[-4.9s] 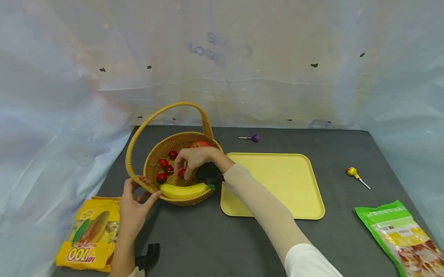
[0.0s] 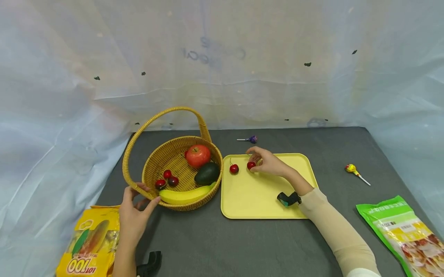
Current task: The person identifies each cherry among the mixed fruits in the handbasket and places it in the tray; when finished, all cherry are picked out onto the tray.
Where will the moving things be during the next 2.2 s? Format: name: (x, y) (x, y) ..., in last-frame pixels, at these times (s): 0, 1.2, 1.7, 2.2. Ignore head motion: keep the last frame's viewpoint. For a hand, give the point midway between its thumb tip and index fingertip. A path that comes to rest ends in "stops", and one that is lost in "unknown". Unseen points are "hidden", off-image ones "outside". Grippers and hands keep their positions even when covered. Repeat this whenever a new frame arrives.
right hand: (245, 162) (251, 167) (245, 154) (179, 159)

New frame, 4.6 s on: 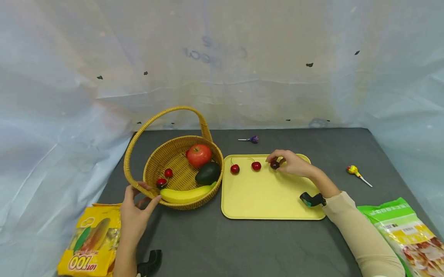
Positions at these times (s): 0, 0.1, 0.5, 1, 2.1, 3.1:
right hand: (269, 166) (269, 167) (269, 169) (270, 168) (271, 164) (160, 158)

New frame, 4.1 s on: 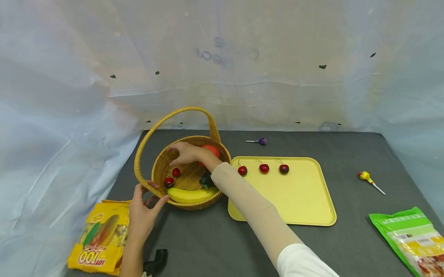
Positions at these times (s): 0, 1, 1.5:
right hand: (164, 158) (171, 175) (176, 179)

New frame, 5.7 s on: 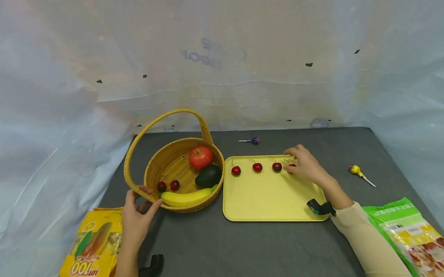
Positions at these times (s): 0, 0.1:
right hand: (279, 161) (262, 153)

